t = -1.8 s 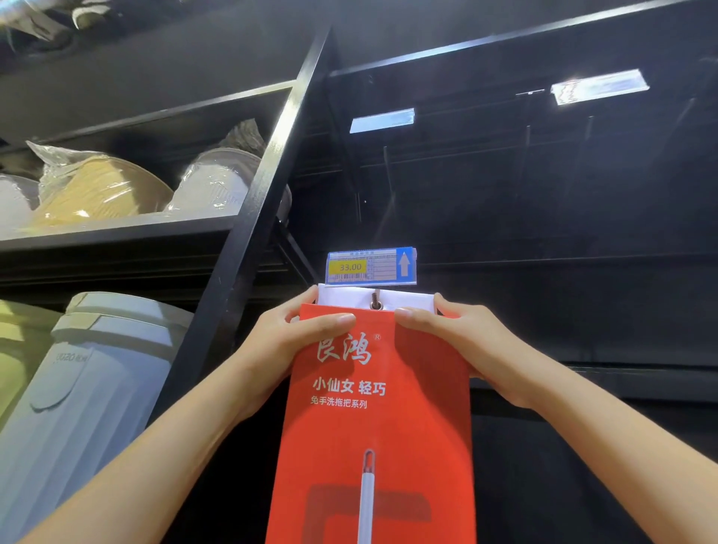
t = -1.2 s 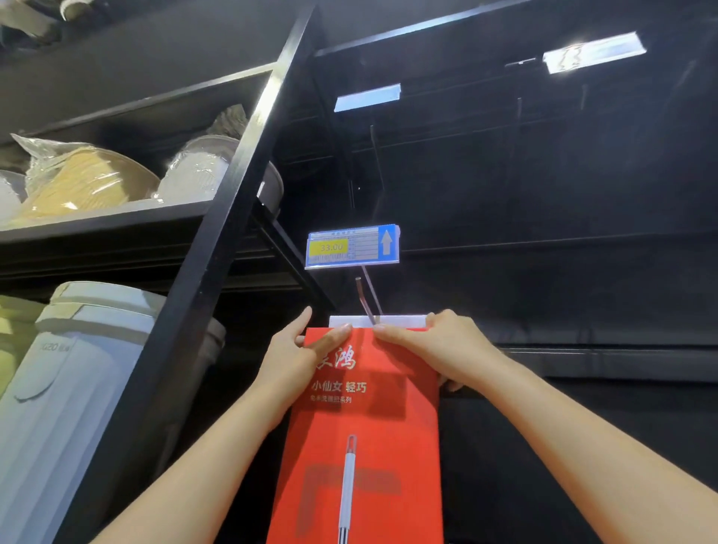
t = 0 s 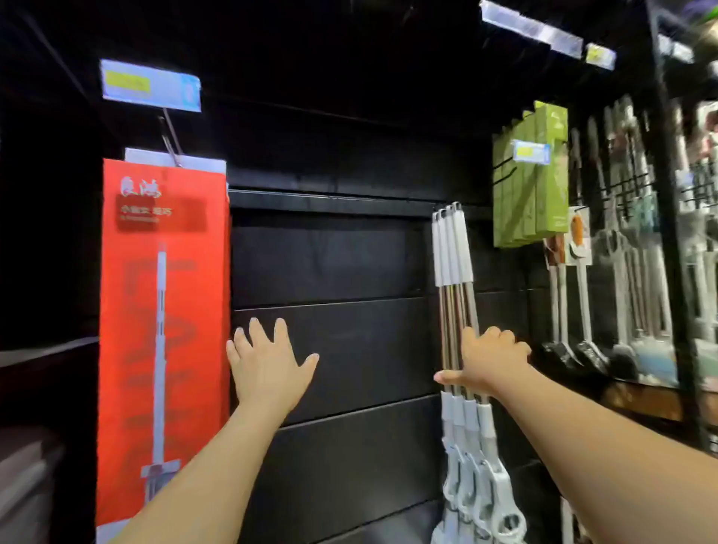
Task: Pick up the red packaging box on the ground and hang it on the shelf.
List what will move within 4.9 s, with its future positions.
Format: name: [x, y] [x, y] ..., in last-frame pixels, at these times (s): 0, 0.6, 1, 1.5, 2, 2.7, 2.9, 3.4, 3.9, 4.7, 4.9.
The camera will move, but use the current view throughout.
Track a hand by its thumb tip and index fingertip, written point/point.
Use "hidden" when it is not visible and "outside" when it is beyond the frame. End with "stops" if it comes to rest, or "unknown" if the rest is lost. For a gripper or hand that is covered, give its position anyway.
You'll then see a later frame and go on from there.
left hand: [316, 347]/[277, 313] [648, 450]/[573, 414] outside unknown
right hand: [431, 371]/[473, 332] outside unknown

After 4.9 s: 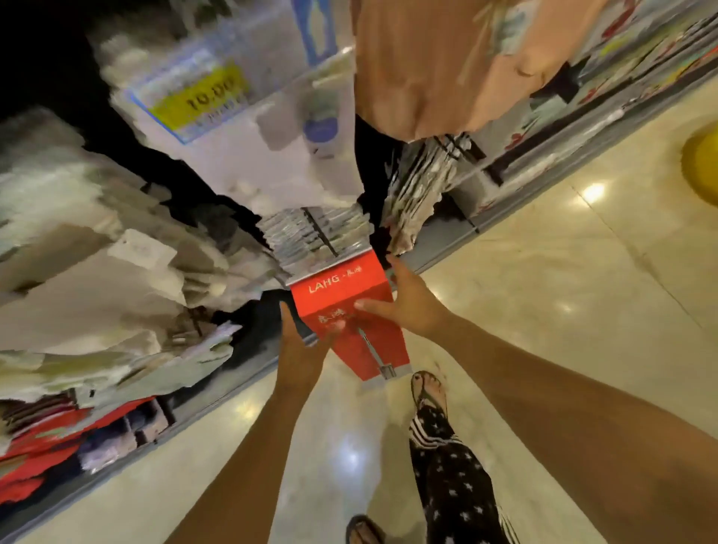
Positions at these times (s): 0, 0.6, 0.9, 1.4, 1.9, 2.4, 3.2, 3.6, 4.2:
red mop packaging box: [355, 317] [345, 322] [353, 359] [425, 414] outside outside outside outside hidden
left hand: [345, 324]/[285, 298] [346, 327]/[285, 283] [368, 374]/[292, 309] outside/[396, 380] unknown
right hand: [355, 306]/[374, 264] [348, 315]/[364, 241] [380, 362]/[409, 265] outside unknown

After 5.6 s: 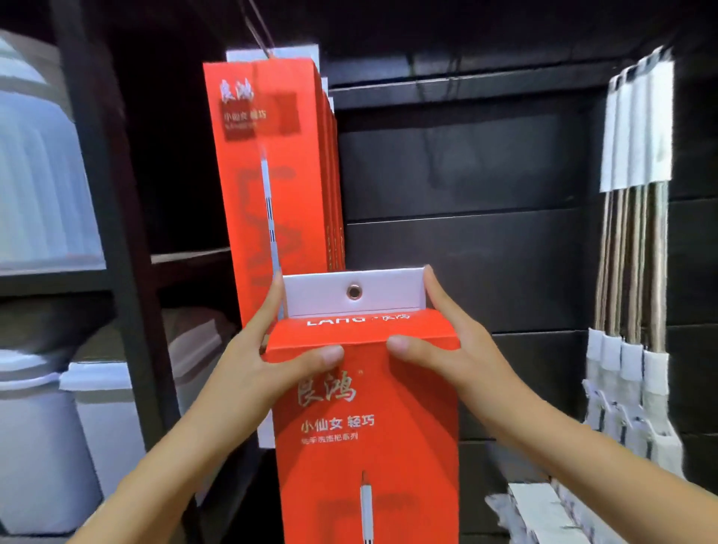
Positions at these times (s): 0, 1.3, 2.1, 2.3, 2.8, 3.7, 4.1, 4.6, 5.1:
red mop packaging box: [365, 432] [243, 171] [253, 122] [255, 122] [262, 134] [258, 172] [266, 191] [266, 207] [267, 238]
left hand: [349, 374]/[299, 264] [177, 20]/[188, 26] outside outside [205, 12]/[192, 6] [219, 58]/[153, 31] [222, 66]/[181, 48] [228, 99]/[212, 67] [240, 144]/[210, 118]
right hand: [389, 346]/[421, 254] [223, 26]/outside outside outside [242, 8]/outside [255, 35]/[277, 67] [261, 46]/[279, 75] [258, 91]/[286, 121] [271, 142]/[282, 150]

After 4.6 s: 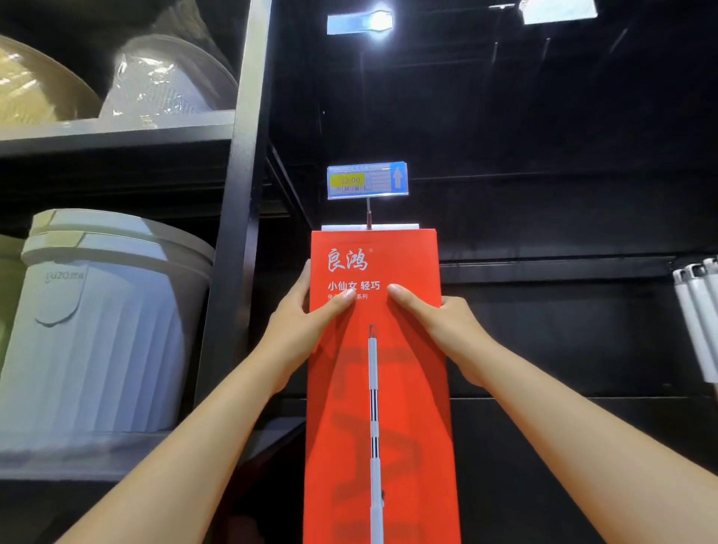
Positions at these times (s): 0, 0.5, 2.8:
red mop packaging box: [378, 404] [374, 444] [353, 459]
left hand: [360, 291]/[339, 259] [366, 334]/[318, 298] [459, 499]/[383, 435]
right hand: [389, 284]/[398, 306] [395, 332]/[395, 337] [430, 498]/[410, 495]

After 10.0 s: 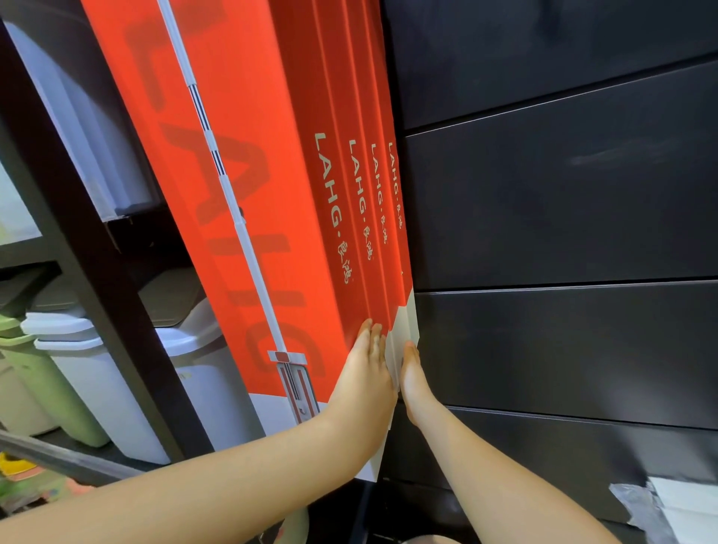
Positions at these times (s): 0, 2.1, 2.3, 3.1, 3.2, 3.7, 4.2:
red mop packaging box: [358, 179] hidden [365, 174] [370, 175] [372, 172] hidden hidden
red mop packaging box: [260, 207] hidden [274, 212] [278, 214] [281, 212] [293, 231] [312, 242]

